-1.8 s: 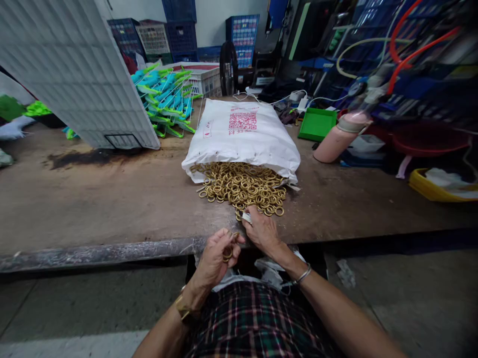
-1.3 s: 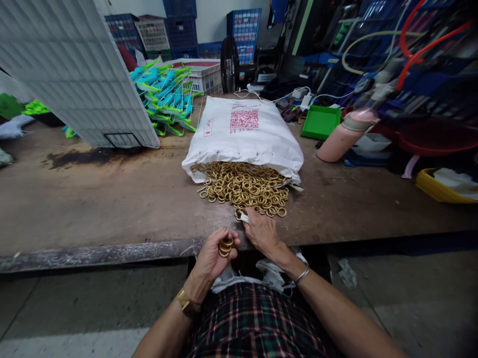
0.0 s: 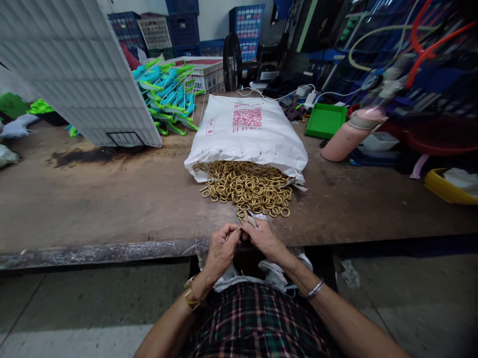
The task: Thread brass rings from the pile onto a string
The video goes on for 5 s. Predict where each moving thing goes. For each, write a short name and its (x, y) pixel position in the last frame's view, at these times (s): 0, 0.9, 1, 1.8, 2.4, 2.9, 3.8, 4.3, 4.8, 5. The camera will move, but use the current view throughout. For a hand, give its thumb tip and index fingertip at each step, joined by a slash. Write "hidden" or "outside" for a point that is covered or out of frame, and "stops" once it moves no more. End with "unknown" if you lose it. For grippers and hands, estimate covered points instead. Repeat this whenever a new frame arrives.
small white-handled knife: (252, 221) (243, 232) (243, 232) (251, 224) (243, 234) (243, 233) (245, 214) (247, 219) stops
bunch of brass rings: hidden hidden hidden hidden hidden hidden (222, 249) (219, 243) (220, 234) hidden
brass ring: (240, 230) (237, 231) (236, 231) (236, 233) (236, 233) (235, 231) (227, 235) hidden hidden hidden
brass ring: (241, 214) (241, 214) (241, 214) (241, 214) (241, 214) (241, 214) (239, 215) (237, 223) (235, 225) (232, 227)
left hand: (243, 229)/(243, 236) (239, 227)/(238, 235) (239, 228)/(237, 235) (239, 232)/(238, 240) (237, 229)/(235, 238) (237, 230)/(236, 238) (227, 229)/(229, 232) (225, 228)/(225, 231) (228, 222)/(225, 218) (228, 215)/(228, 215)
right hand: (242, 223)/(245, 234) (247, 236)/(241, 235) (247, 236)/(241, 235) (252, 226)/(246, 226) (247, 237)/(241, 234) (247, 236)/(242, 233) (246, 216)/(249, 214) (248, 222)/(246, 217) (244, 223)/(240, 220) (242, 222)/(237, 220)

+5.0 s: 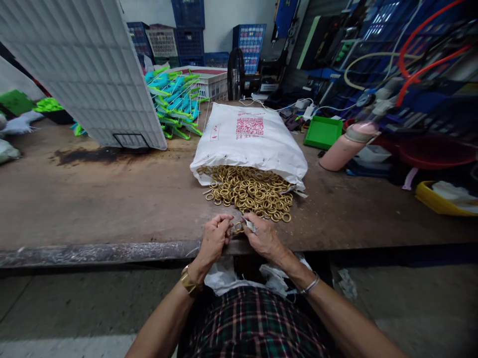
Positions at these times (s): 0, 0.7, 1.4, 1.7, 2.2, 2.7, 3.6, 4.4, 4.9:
left hand: (233, 218)/(232, 218) (238, 224)/(241, 229) (239, 223)/(237, 233) (239, 224)/(238, 231) (236, 223)/(234, 231) (234, 227)/(232, 235) (232, 224)/(228, 232) (237, 227)/(237, 234) (234, 227)/(234, 232)
right hand: (245, 225)/(241, 224) (241, 220)/(244, 233) (241, 222)/(241, 226) (243, 221)/(240, 226) (246, 232)/(241, 231) (246, 231)/(242, 229) (235, 224)/(237, 229) stops

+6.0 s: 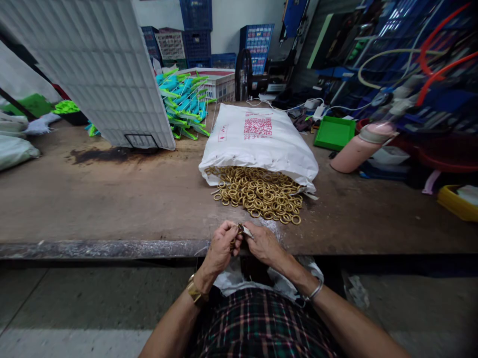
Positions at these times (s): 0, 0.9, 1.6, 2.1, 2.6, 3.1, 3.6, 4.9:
small white-handled knife: (247, 232) (244, 222) (211, 201) (219, 215) (230, 211) (258, 206) (252, 223) (249, 240)
bunch of brass rings: (232, 246) (229, 253) (213, 240) (213, 242) (218, 243) (234, 238) hidden hidden
brass ring: (217, 196) (217, 196) hidden hidden hidden (246, 221) (245, 229) (240, 243)
left hand: (239, 226)/(237, 231) (234, 231)/(233, 239) (213, 225)/(219, 223) (213, 225)/(217, 228) (222, 227)/(220, 228) (237, 218)/(235, 219) (241, 227)/(240, 234) (238, 242)/(237, 251)
right hand: (248, 235)/(243, 235) (247, 226)/(243, 224) (217, 200)/(215, 198) (227, 213)/(224, 212) (238, 216)/(230, 209) (243, 214)/(245, 210) (244, 225)/(241, 227) (245, 240)/(241, 245)

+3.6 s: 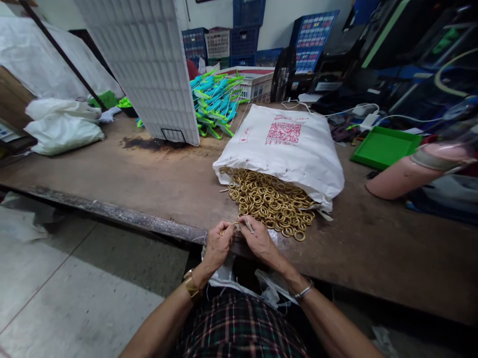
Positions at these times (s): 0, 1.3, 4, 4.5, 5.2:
small white-handled knife: (249, 226) (243, 240) (296, 238) (300, 250) (286, 242)
brass ring: (237, 228) (230, 238) hidden hidden hidden
brass ring: (300, 236) (300, 236) hidden (285, 243) (268, 245)
left hand: (236, 226)/(235, 232) (229, 238)/(228, 246) (309, 334)/(324, 340) (281, 244)/(277, 239) (268, 248)/(272, 247)
right hand: (240, 225)/(237, 226) (238, 239)/(234, 243) (298, 239)/(300, 229) (292, 240)/(288, 237) (273, 238)/(269, 239)

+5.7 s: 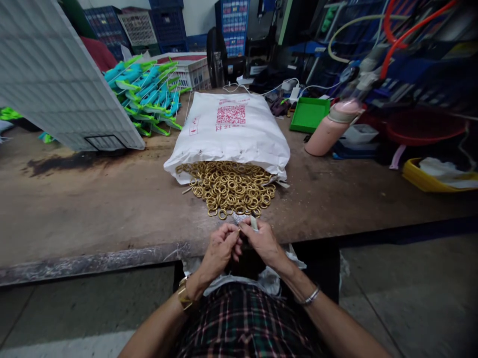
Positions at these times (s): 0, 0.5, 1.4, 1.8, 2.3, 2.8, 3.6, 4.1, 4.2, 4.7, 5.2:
small white-handled knife: (254, 224) (253, 224) (242, 236) (247, 215) (242, 212) (243, 216) (250, 218) (252, 218) (251, 218) (250, 220) (242, 233)
brass ring: (240, 231) (239, 230) (235, 235) (230, 244) (225, 244) hidden hidden hidden hidden hidden hidden
brass ring: hidden hidden hidden hidden (237, 215) (238, 220) (241, 225) (239, 226) (238, 227) (238, 230) (233, 233)
left hand: (241, 230)/(240, 233) (236, 231)/(237, 238) (237, 235)/(235, 245) (235, 232)/(235, 240) (228, 230)/(229, 236) (231, 228)/(230, 230) (241, 233)/(246, 222) (240, 227)/(242, 233) (240, 226)/(240, 233) (237, 231)/(236, 238) (231, 233)/(229, 238)
right hand: (241, 223)/(241, 230) (243, 224)/(243, 232) (248, 240)/(240, 236) (248, 218)/(245, 207) (245, 216)/(244, 210) (247, 219)/(245, 215) (248, 219)/(246, 223) (240, 221)/(241, 226) (239, 221)/(240, 226) (237, 220)/(241, 229) (242, 236)/(234, 236)

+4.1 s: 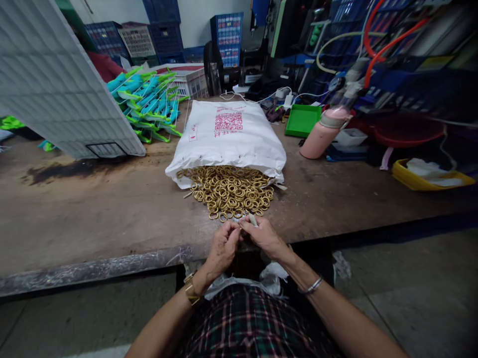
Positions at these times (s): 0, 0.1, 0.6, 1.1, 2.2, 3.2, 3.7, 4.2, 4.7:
small white-handled knife: (252, 220) (251, 220) (251, 221) (243, 235) (240, 212) (243, 226) (247, 228) (236, 235) (223, 217)
brass ring: (240, 228) (240, 229) (239, 231) (235, 234) (225, 241) hidden hidden hidden hidden
brass ring: hidden hidden hidden (236, 216) hidden (229, 232) (232, 232) (228, 237) (215, 242)
left hand: (241, 229)/(243, 234) (241, 228)/(241, 234) (239, 233)/(237, 240) (232, 234)/(231, 239) (224, 236)/(228, 236) (232, 232)/(233, 237) (230, 232)/(230, 240) (230, 235)/(227, 243) (220, 236)/(224, 244)
right hand: (241, 223)/(242, 228) (240, 223)/(241, 228) (238, 222)/(242, 231) (243, 238)/(235, 238) (243, 215)/(242, 212) (231, 226)/(236, 232) (237, 226)/(239, 234) (242, 237)/(236, 233) (226, 219)/(223, 211)

